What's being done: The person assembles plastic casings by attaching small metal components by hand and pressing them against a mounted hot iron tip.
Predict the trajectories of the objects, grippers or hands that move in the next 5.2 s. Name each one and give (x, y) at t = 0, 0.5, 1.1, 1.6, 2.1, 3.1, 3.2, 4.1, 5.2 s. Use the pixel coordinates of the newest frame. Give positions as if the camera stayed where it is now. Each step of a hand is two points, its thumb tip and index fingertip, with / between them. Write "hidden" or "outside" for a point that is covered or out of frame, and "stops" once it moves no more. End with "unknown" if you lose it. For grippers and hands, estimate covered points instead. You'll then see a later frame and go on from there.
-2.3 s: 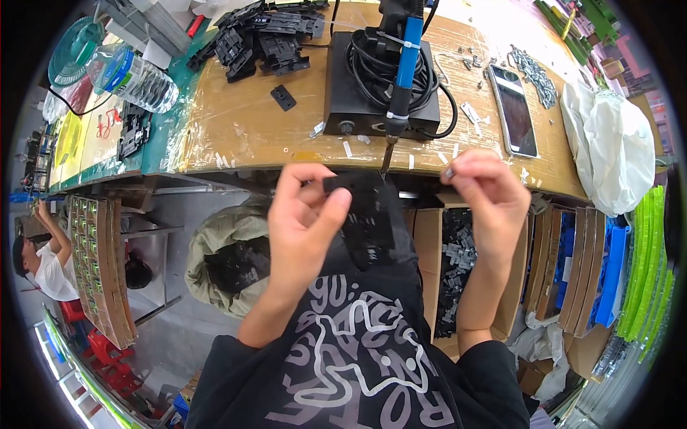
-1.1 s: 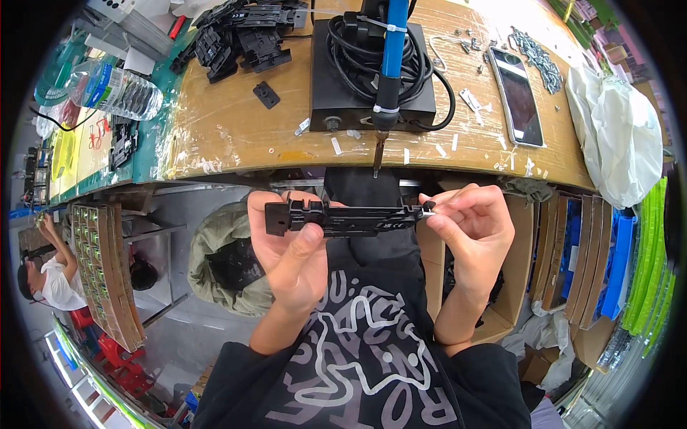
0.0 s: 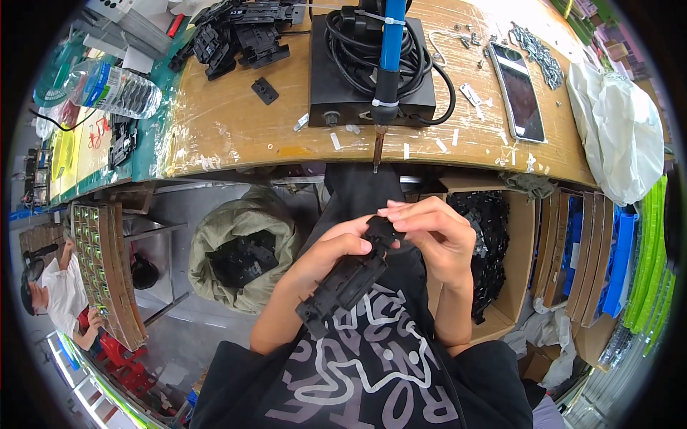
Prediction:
black plastic casing: (349, 277) (366, 230) (368, 228) (367, 226) (369, 225) (368, 222) (367, 222) (367, 226) hidden
left hand: (365, 243)/(399, 228) (364, 205)/(366, 184) unknown
right hand: (400, 233)/(399, 225) (381, 247)/(382, 238) (385, 255)/(381, 228) (381, 249)/(377, 224) (383, 246)/(379, 221) unknown

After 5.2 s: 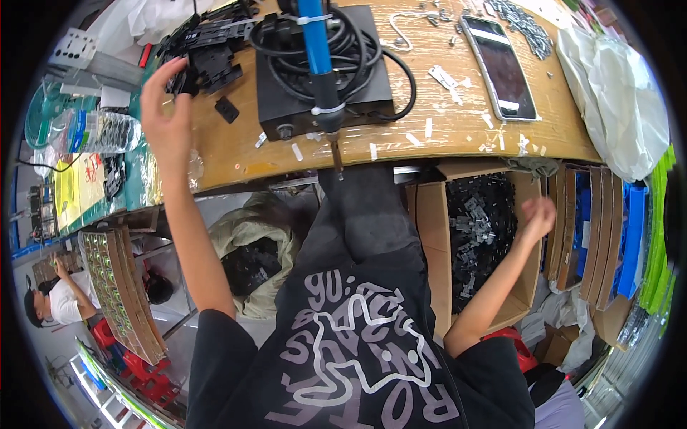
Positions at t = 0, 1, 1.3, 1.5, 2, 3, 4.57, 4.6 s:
black plastic casing: hidden (144, 96) (164, 150) (262, 210) (325, 280) (347, 286) (342, 233) (342, 233)
small silver metal component: hidden (548, 57) (528, 138) (477, 179) (365, 243) (373, 250) hidden hidden
left hand: (187, 91)/(182, 60) (140, 111)/(134, 103) (136, 177)/(134, 167) (214, 210)/(228, 200) (333, 239)/(348, 270) (366, 253)/(375, 274) (338, 199)/(341, 187) (337, 199)/(341, 187)
right hand: (541, 199)/(544, 197) (551, 58)/(551, 53) (529, 144)/(533, 133) (469, 187)/(480, 179) (375, 245)/(373, 233) (385, 250)/(378, 220) (361, 262)/(365, 231) (361, 262)/(365, 231)

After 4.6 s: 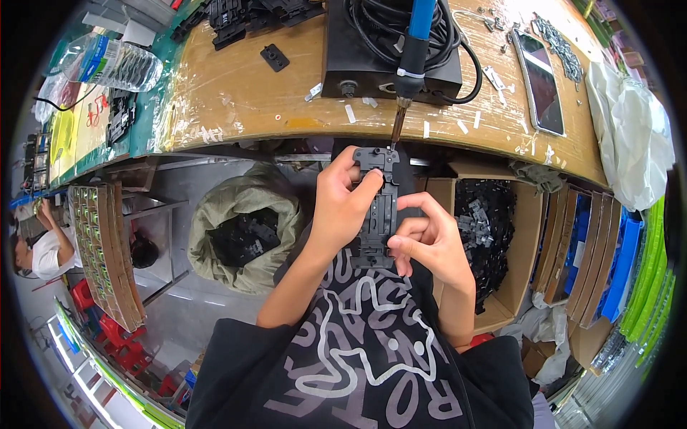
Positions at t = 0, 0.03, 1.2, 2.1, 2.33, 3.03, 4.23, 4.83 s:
left hand: (377, 172)/(381, 161) (377, 172)/(381, 161) (379, 167)/(382, 150) (378, 165)/(378, 150) (380, 165)/(381, 148) (380, 172)/(381, 162) (231, 97)/(223, 83) (273, 69)/(269, 46)

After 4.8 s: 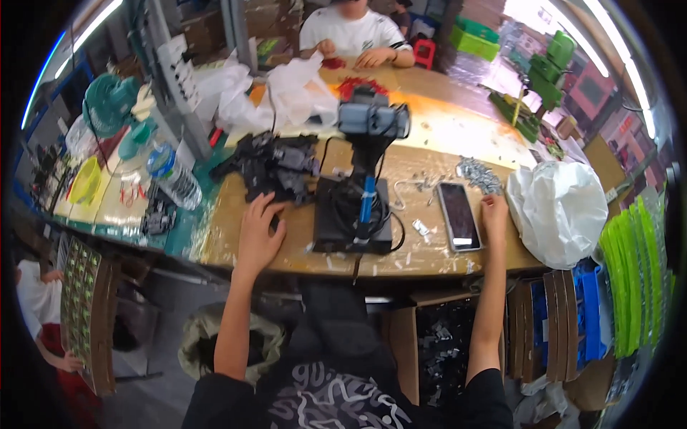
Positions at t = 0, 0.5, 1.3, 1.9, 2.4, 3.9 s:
black plastic casing: hidden (250, 163) (232, 125) (225, 195) hidden (297, 310)
left hand: (282, 224)/(281, 207) (258, 171)/(253, 154) (214, 132)/(207, 127) (217, 172)/(224, 164) (172, 265)/(196, 197) (267, 258)/(327, 284)
right hand: (484, 203)/(485, 201) (492, 192)/(497, 193) (495, 201)/(498, 198) (494, 200)/(495, 197) (491, 201)/(492, 200) (474, 242)/(479, 235)

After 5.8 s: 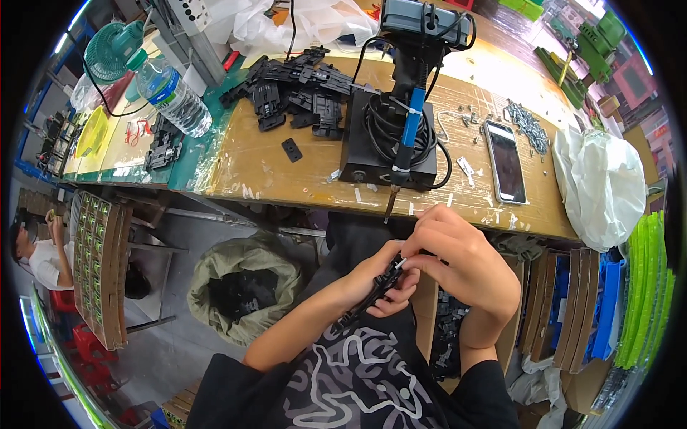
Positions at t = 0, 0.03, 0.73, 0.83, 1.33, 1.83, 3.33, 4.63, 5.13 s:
black plastic casing: (372, 293) (374, 292) (383, 292) (381, 292) (378, 307) (391, 310) (407, 251) (371, 300) (375, 271)
small silver metal component: (400, 263) (402, 262) (405, 269) (402, 270) (397, 289) hidden (431, 230) hidden hidden
left hand: (400, 234)/(399, 286) (401, 235)/(400, 287) (401, 245)/(403, 293) (400, 249)/(401, 294) (395, 261)/(390, 306) (399, 320)/(398, 276) (416, 264)/(422, 226) (380, 281)/(385, 280) (374, 239)/(375, 233)
right hand: (419, 263)/(420, 254) (420, 263)/(422, 254) (421, 274)/(416, 261) (413, 275)/(409, 264) (407, 290)/(401, 277) (411, 286)/(406, 278) (438, 235)/(444, 224) (397, 280)/(396, 268) (388, 263)/(385, 245)

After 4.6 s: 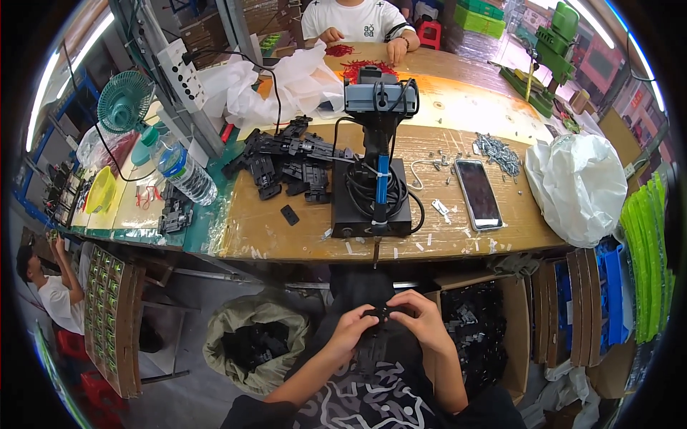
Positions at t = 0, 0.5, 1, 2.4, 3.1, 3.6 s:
black plastic casing: (374, 336) (374, 310) (374, 306) (371, 304) stops
left hand: (379, 318)/(383, 317) (370, 283)/(370, 278) (371, 276)/(372, 271) stops
right hand: (394, 316)/(392, 305) (384, 302)/(380, 287) (387, 297)/(382, 283) (384, 308)/(374, 293) stops

